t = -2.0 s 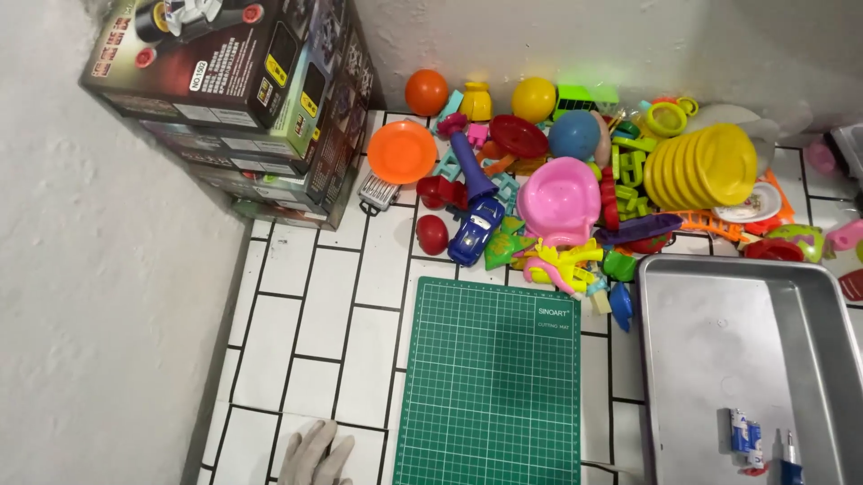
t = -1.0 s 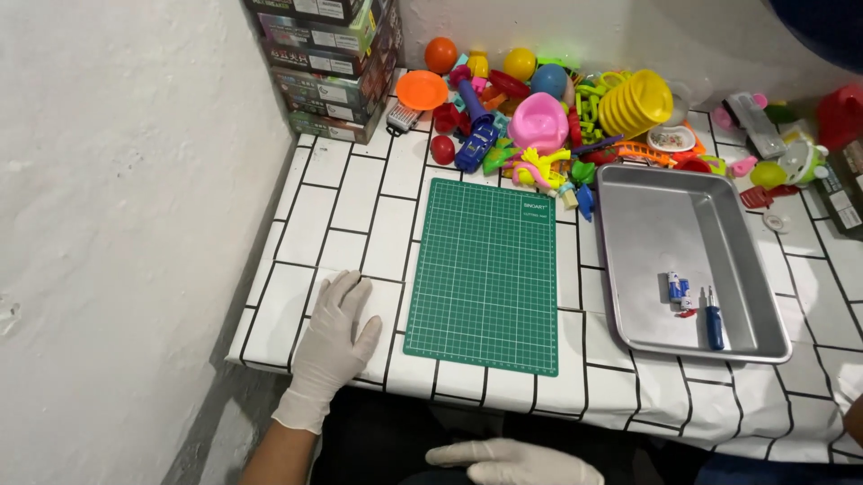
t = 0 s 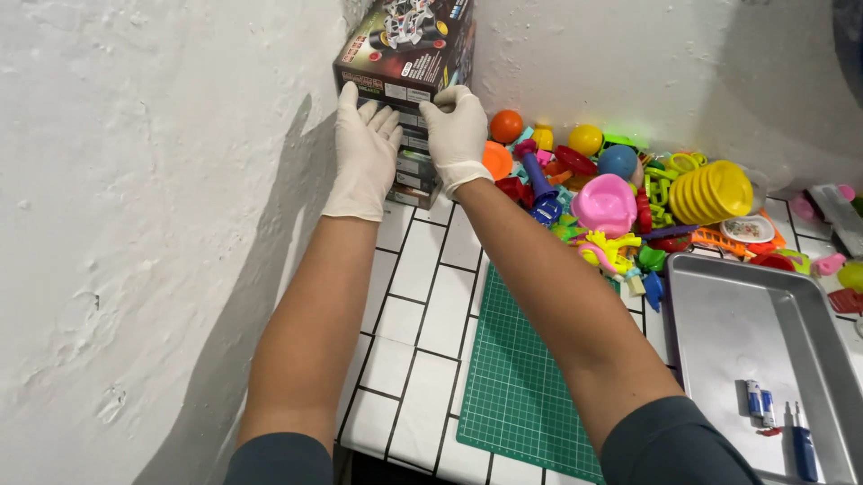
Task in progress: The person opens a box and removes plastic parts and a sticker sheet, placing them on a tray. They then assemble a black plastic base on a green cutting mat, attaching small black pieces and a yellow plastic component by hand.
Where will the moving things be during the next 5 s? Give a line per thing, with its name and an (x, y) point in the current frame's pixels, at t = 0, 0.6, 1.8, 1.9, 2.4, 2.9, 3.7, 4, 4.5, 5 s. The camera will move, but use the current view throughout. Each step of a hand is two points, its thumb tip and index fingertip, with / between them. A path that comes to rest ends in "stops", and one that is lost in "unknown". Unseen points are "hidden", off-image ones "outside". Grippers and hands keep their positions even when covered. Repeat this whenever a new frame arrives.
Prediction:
printed box lid: (407, 47) (416, 103) (429, 342) (429, 340) (433, 333) (433, 331) (383, 265) (370, 264) (396, 288) (410, 293)
gray cardboard box bottom: hidden hidden hidden hidden hidden (419, 407) (425, 329) (457, 328) (688, 351) (830, 360)
black plastic car chassis: hidden hidden hidden hidden hidden hidden (450, 305) (472, 302) (640, 319) (786, 331)
yellow plastic car body: hidden hidden hidden hidden hidden hidden (407, 371) (442, 372) (655, 411) (792, 414)
sticker sheet: hidden hidden hidden hidden hidden hidden (425, 321) (451, 320) (689, 341) (844, 353)
black rubber tire: hidden hidden hidden hidden hidden hidden hidden (490, 319) (719, 355) outside
small black wheel hub: hidden hidden hidden hidden hidden hidden hidden (488, 375) (777, 445) outside
left hand: (349, 86)/(375, 103) (358, 113)/(362, 111) (392, 347)/(380, 344) (387, 347)/(377, 346) (392, 348)/(375, 343) (403, 353)/(378, 327) (385, 338)/(345, 301) (366, 332)/(343, 305) (373, 324)/(394, 321) (383, 347)/(407, 395)
right hand: (425, 103)/(432, 103) (456, 167)/(465, 172) (439, 383)/(456, 348) (444, 378)/(463, 347) (448, 372)/(474, 341) (462, 364)/(478, 339) (466, 351)/(468, 356) (502, 340)/(508, 347) (765, 391)/(769, 364) outside

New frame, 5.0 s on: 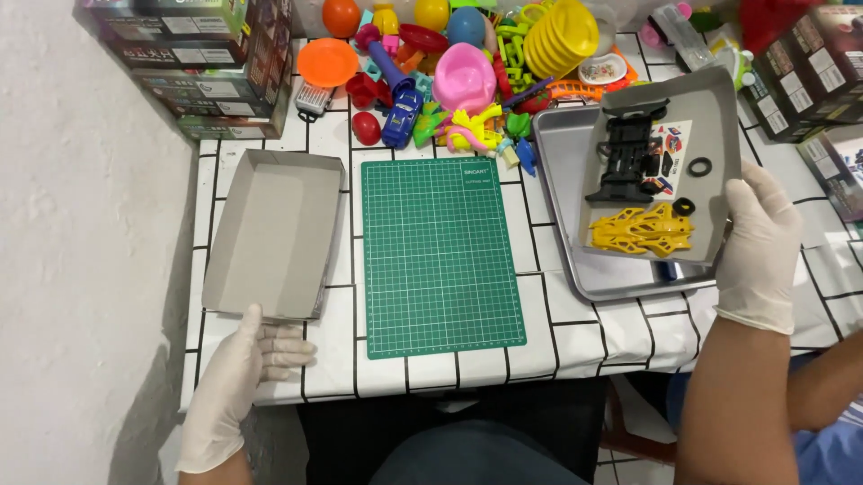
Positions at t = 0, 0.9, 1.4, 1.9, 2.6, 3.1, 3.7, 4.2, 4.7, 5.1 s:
printed box lid: (276, 234) (278, 233) (278, 233) (278, 233) (278, 233) (278, 233) (278, 233) (290, 312) (332, 237) (336, 250)
gray cardboard box bottom: (661, 168) (616, 163) (608, 161) (624, 146) (680, 136) (472, 227) (242, 210) (251, 227) (265, 241) (268, 246)
black plastic car chassis: (627, 155) (584, 170) (571, 181) stops
yellow plastic car body: (642, 230) (594, 240) (587, 235) stops
sticker sheet: (667, 158) (607, 156) (602, 169) (597, 180) stops
black rubber tire: (700, 167) (574, 191) (524, 201) stops
small black wheel hub: (684, 207) hidden hidden (562, 132) stops
left hand: (254, 300)/(305, 337) (307, 325)/(323, 308) (300, 330)/(321, 311) (293, 333)/(314, 313) (321, 315)/(310, 297) (327, 315)/(313, 299) (205, 294)/(181, 265) (210, 303)/(190, 275) (210, 302)/(197, 279) (203, 251)/(193, 232)
right hand: (730, 187)/(725, 158) (628, 175)/(647, 144) (612, 181)/(632, 152) (632, 174)/(653, 140) (718, 174)/(755, 128) (543, 235)/(543, 209) (307, 255)/(315, 207) (309, 289)/(310, 235) (310, 296)/(316, 246) (324, 253)/(349, 204)

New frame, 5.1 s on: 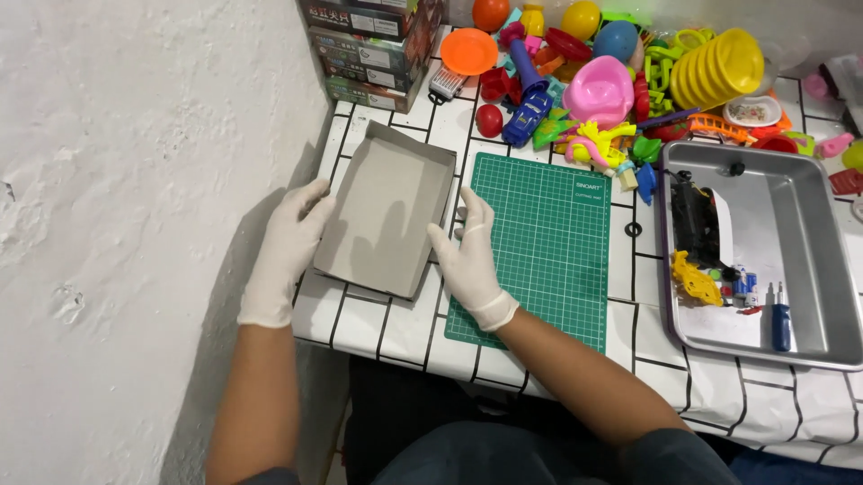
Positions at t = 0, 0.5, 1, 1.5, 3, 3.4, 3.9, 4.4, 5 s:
printed box lid: (431, 232) (436, 239) (431, 254) (427, 259) (428, 261) (431, 231) (428, 232) hidden hidden
black plastic car chassis: (694, 220) (694, 220) (694, 220) (694, 220) (694, 220) (694, 220) (694, 220) (694, 220) (690, 203)
left hand: (332, 201)/(324, 183) (364, 178)/(360, 164) (375, 143)/(374, 137) (366, 148)/(373, 146) (385, 141)/(387, 139) (352, 164)/(341, 154) (333, 215)/(318, 200) (491, 301)/(489, 268) (492, 298)/(483, 269)
right hand: (431, 230)/(464, 191) (437, 220)/(455, 180) (447, 221)/(459, 182) (448, 211)/(463, 180) (451, 212)/(475, 175) (455, 215)/(477, 178) (440, 233)/(451, 189) (633, 261)/(629, 240) (683, 220)/(703, 226)

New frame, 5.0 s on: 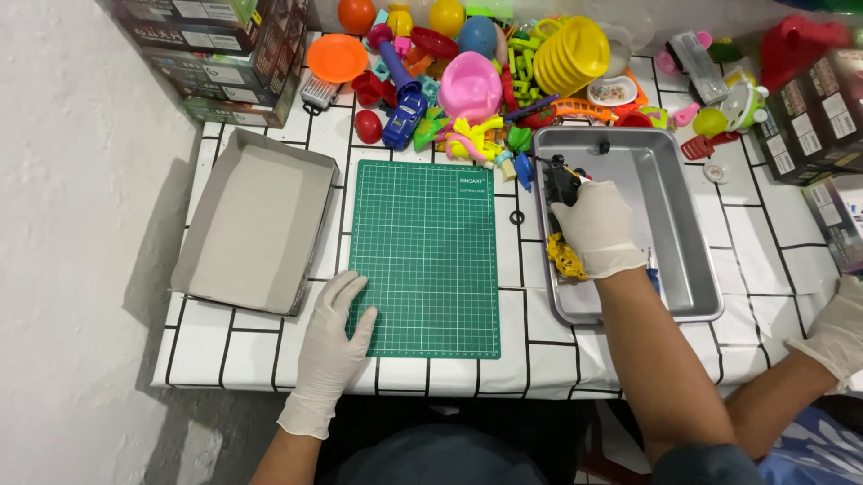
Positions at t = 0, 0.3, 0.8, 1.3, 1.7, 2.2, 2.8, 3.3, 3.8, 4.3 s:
black plastic car chassis: (561, 186) (558, 190) (581, 186) (484, 229) (412, 281) (396, 252) (404, 245) (414, 240) stops
left hand: (372, 310)/(364, 281) (371, 310)/(363, 281) (364, 310)/(360, 280) (354, 290)/(350, 254) (401, 286)/(404, 268) (396, 277)/(383, 249) (410, 271)/(396, 230) (412, 275)/(406, 238) (420, 295)/(411, 240) (413, 300)/(412, 246)
right hand: (556, 204)/(577, 207) (571, 208)/(580, 220) (601, 190)/(600, 192) (512, 221)/(503, 215) (415, 255)/(411, 225) (421, 311)/(434, 245) (420, 313)/(437, 243) (426, 298)/(439, 247) (433, 295)/(442, 245) (433, 295)/(440, 245)

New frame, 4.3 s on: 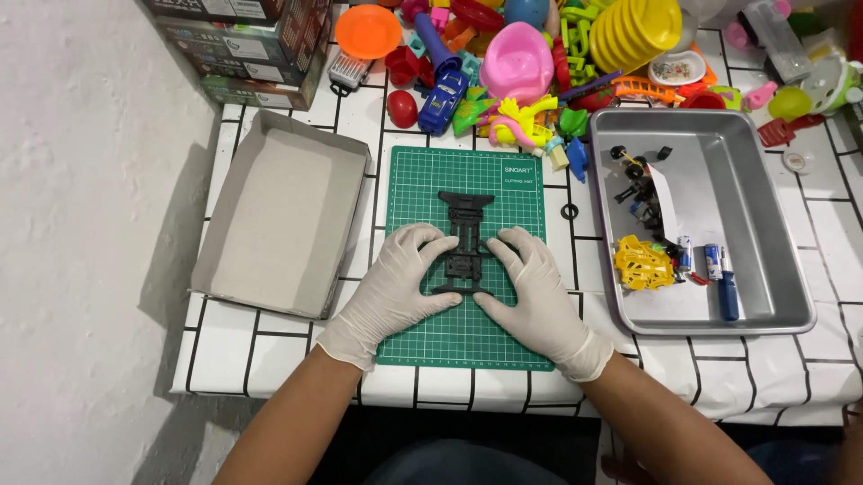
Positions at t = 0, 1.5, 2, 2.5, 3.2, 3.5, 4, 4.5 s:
black plastic car chassis: (464, 242) (464, 248) (465, 263) stops
black rubber tire: (569, 212) (569, 212) (569, 212) (552, 208) (514, 200) (478, 204) (487, 207) (489, 207)
small black wheel hub: (663, 154) (663, 154) (663, 154) (625, 167) (560, 191) (501, 205) (494, 208) (493, 208)
left hand: (459, 304)/(458, 243) (461, 307)/(455, 245) (506, 248)/(509, 240) (570, 212)/(564, 207) (516, 203)/(530, 171) (475, 205)/(482, 178) (483, 209)/(487, 185) (486, 209)/(488, 188)
right hand: (479, 298)/(488, 242) (477, 292)/(493, 241) (619, 212)/(620, 202) (659, 163)/(663, 153) (549, 203)/(568, 172) (495, 215)/(505, 189) (488, 217)/(498, 193) (487, 219)/(500, 197)

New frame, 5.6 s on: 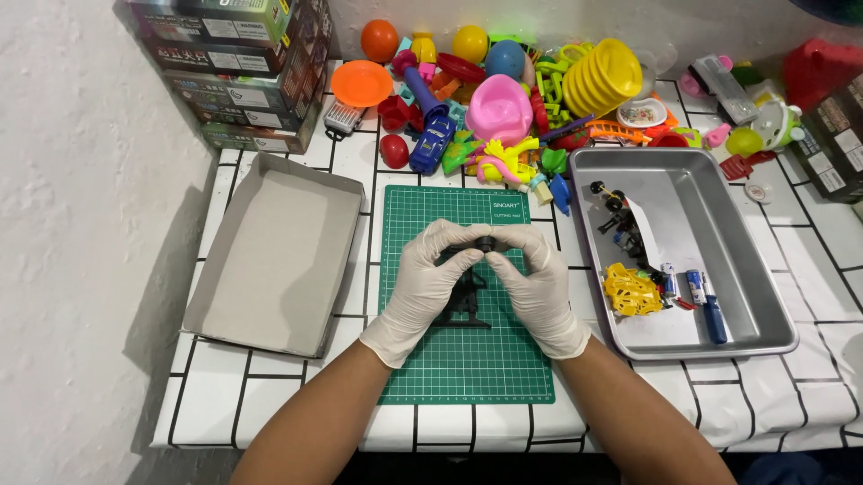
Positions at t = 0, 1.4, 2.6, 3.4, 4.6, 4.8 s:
black rubber tire: (484, 244) (484, 238) (498, 217) hidden (501, 217) hidden
small black wheel hub: (487, 244) (486, 238) (498, 217) hidden (501, 217) hidden
black rubber tire: hidden hidden hidden hidden (618, 194) (587, 204)
small black wheel hub: (597, 187) (597, 187) (597, 187) (597, 187) (568, 202) (560, 206)
left hand: (484, 251)/(483, 227) (477, 239)/(483, 222) (442, 224)/(450, 207) (534, 230)/(538, 220) (587, 169)/(590, 170) (573, 214)/(579, 186)
right hand: (486, 251)/(493, 230) (488, 245)/(494, 218) (498, 226)/(497, 208) (620, 207)/(624, 199) (615, 195)/(624, 184) (584, 202)/(591, 177)

